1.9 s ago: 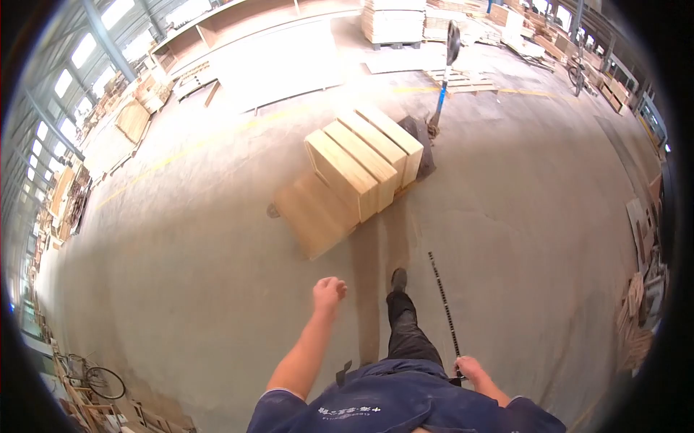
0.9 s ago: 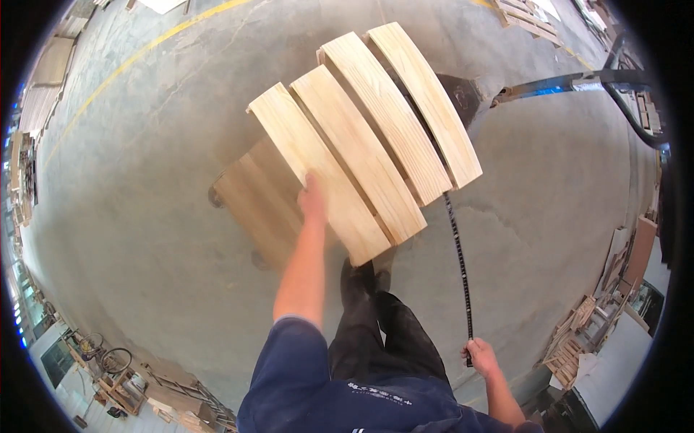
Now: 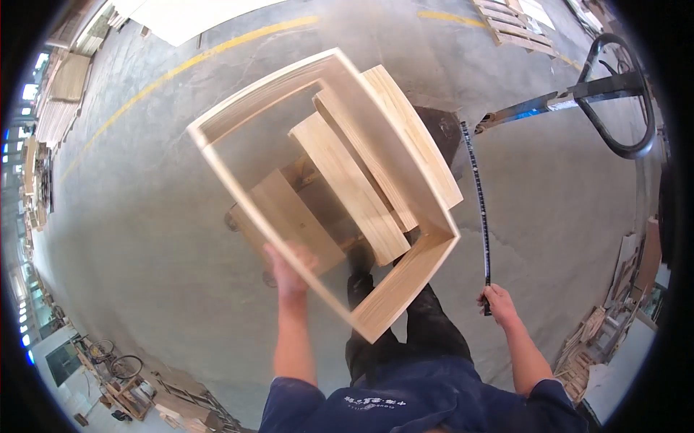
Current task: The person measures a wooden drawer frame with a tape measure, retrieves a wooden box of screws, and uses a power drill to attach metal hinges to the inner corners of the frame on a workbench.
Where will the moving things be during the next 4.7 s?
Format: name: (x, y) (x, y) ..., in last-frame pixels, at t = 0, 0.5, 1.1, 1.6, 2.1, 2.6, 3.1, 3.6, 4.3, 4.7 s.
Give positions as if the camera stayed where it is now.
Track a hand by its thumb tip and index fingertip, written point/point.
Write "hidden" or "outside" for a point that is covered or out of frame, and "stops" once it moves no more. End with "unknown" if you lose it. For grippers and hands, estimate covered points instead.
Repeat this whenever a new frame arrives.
black tape measure: (487, 304) (493, 306) (493, 292) (500, 251) (485, 164) (484, 153) (480, 136) (478, 130) (481, 134) (483, 229)
wooden drawer frame: (325, 189) (377, 175) (331, 160) (359, 183) stops
left hand: (264, 247)/(289, 258) (317, 199)/(339, 208) (332, 175)/(331, 163) (416, 215)/(414, 208) (415, 220)/(412, 212) (331, 95)/(326, 90) (332, 83)/(329, 87) (331, 84)/(331, 87) (333, 90)/(332, 94) (357, 228)/(360, 232)
right hand: (486, 289)/(482, 297) (493, 292)/(490, 302) (492, 278)/(489, 287) (498, 237)/(497, 248) (476, 153)/(481, 161) (475, 143)/(480, 150) (477, 136)/(481, 142) (473, 131)/(478, 137) (475, 136)/(477, 140) (477, 230)/(479, 231)

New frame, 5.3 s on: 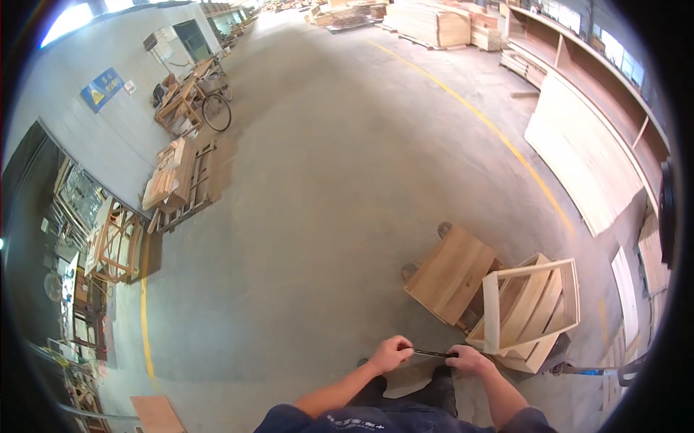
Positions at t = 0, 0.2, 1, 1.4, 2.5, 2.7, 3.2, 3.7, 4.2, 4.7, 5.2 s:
black tape measure: (452, 355) (382, 343) (199, 284) (158, 304) (110, 296) (107, 294) (89, 310) (82, 291) (79, 275) (83, 249) (84, 230)
left hand: (414, 351)/(412, 349) (331, 334)/(331, 333) (181, 330)/(182, 331) (159, 309)/(162, 309) (98, 324)/(100, 327) (94, 318)/(96, 321) (86, 313)/(87, 315) (81, 293)/(83, 294) (77, 275)/(78, 276) (77, 251)/(77, 254) (77, 243)/(78, 244)
right hand: (449, 361)/(451, 355) (382, 351)/(387, 345) (206, 289)/(212, 288) (155, 308)/(161, 310) (125, 298)/(129, 297) (120, 292)/(124, 292) (89, 311)/(92, 312) (81, 293)/(83, 294) (79, 276)/(81, 277) (90, 252)/(92, 252) (88, 231)/(90, 231)

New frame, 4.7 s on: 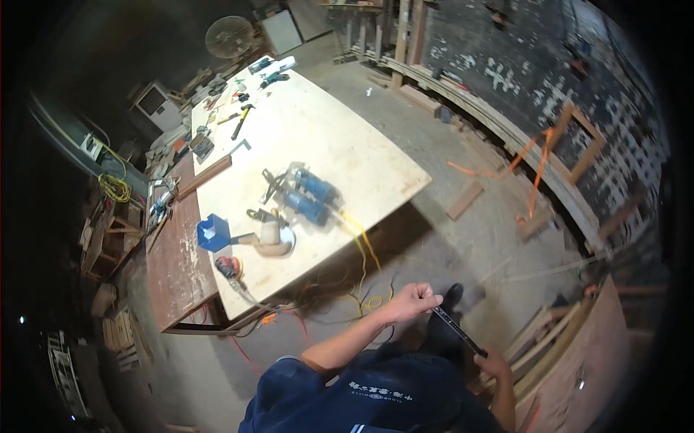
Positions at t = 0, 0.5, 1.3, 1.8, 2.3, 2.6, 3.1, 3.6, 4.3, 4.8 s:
black tape measure: (484, 355) (508, 170) (445, 91) (375, 45) (338, 36) (317, 37) (287, 39) (289, 52) (263, 61) (266, 62)
left hand: (439, 299)/(426, 306) (421, 141)/(424, 150) (398, 67)/(395, 73) (337, 48)/(336, 51) (309, 36)/(308, 39) (294, 37)/(293, 40) (265, 46)/(265, 48) (230, 45)/(231, 45) (206, 35)/(205, 37) (202, 35)/(201, 36)
right hand: (474, 357)/(477, 352) (505, 188)/(508, 194) (442, 92)/(448, 95) (383, 58)/(387, 61) (347, 46)/(351, 48) (324, 45)/(328, 46) (293, 46)/(295, 48) (286, 55)/(288, 56) (262, 62)/(264, 62) (264, 63)/(266, 64)

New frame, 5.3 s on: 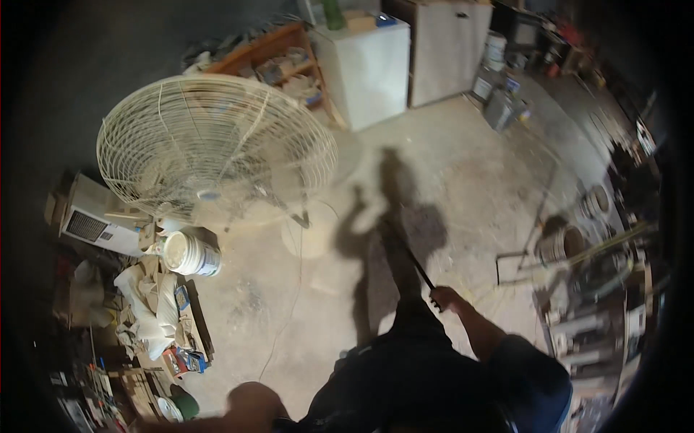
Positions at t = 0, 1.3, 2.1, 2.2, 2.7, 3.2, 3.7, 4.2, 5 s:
black tape measure: (438, 297) (371, 72) (289, 34) (290, 33) (289, 36) (285, 38) (282, 39) (289, 36) (313, 26)
left hand: outside (313, 39)/(318, 42) (267, 56)/(269, 57) (267, 56)/(270, 57) (267, 66)/(270, 69) (269, 65)/(272, 68) (268, 63)/(270, 67) (272, 55)/(271, 56) (294, 30)/(298, 33)
right hand: (429, 294)/(429, 299) (365, 72)/(371, 76) (287, 31)/(285, 35) (286, 31)/(285, 35) (284, 34)/(284, 37) (280, 36)/(281, 41) (278, 37)/(277, 41) (283, 34)/(284, 39) (306, 25)/(308, 29)

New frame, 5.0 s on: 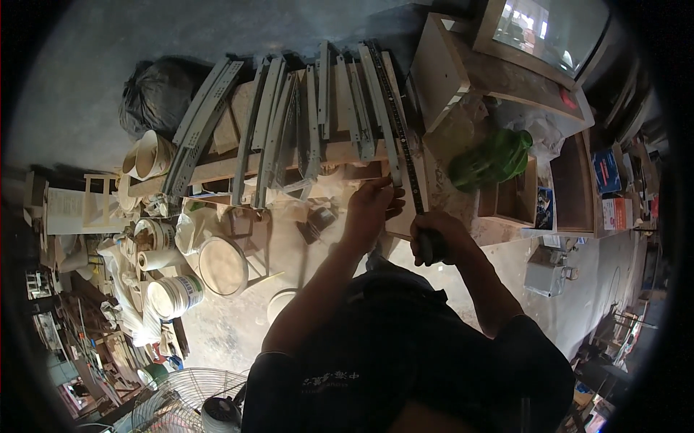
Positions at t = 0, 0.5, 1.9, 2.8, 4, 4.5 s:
black tape measure: (429, 245) (432, 245) (426, 255) (363, 259) (348, 255) (340, 263)
bunch of grey metal drawer slides: (200, 128) (200, 128) (200, 128) (194, 130) (212, 131) (225, 128)
left hand: (388, 188)/(393, 181) (388, 187)/(392, 182) (369, 204)/(367, 196) (173, 190)/(179, 185) (203, 199)/(195, 183) (210, 175)/(208, 164)
right hand: (419, 218)/(415, 237) (423, 219)/(419, 236) (416, 230)/(414, 248) (350, 231)/(354, 252) (339, 224)/(340, 246) (332, 230)/(334, 261)

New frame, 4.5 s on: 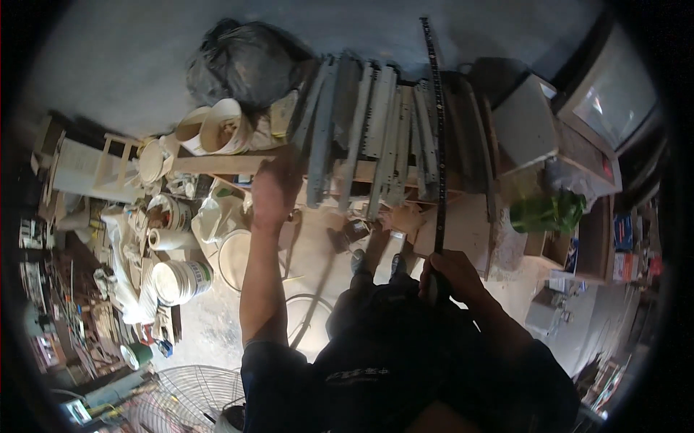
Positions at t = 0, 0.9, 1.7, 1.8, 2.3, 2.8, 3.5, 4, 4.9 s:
black tape measure: (436, 285) (454, 299) (442, 306) (440, 306) (436, 302) (418, 284) (406, 276) (394, 282) (411, 290)
long grey metal drawer slide: (385, 149) (385, 154) (379, 143) (378, 140) (379, 142) (378, 141) (379, 141) (378, 142) (366, 141)
left hand: (298, 168)/(296, 155) (357, 224)/(366, 222) (364, 207)/(374, 213) (362, 207)/(371, 213) (366, 212)/(366, 210) (374, 214)/(369, 201) (371, 212)/(370, 209) (373, 213)/(373, 205) (360, 219)/(358, 215)
right hand: (433, 253)/(429, 282) (447, 273)/(439, 291) (432, 285)/(426, 295) (431, 279)/(424, 293) (429, 272)/(422, 295) (409, 255)/(401, 271) (397, 243)/(387, 261) (384, 250)/(378, 266) (404, 280)/(400, 285)

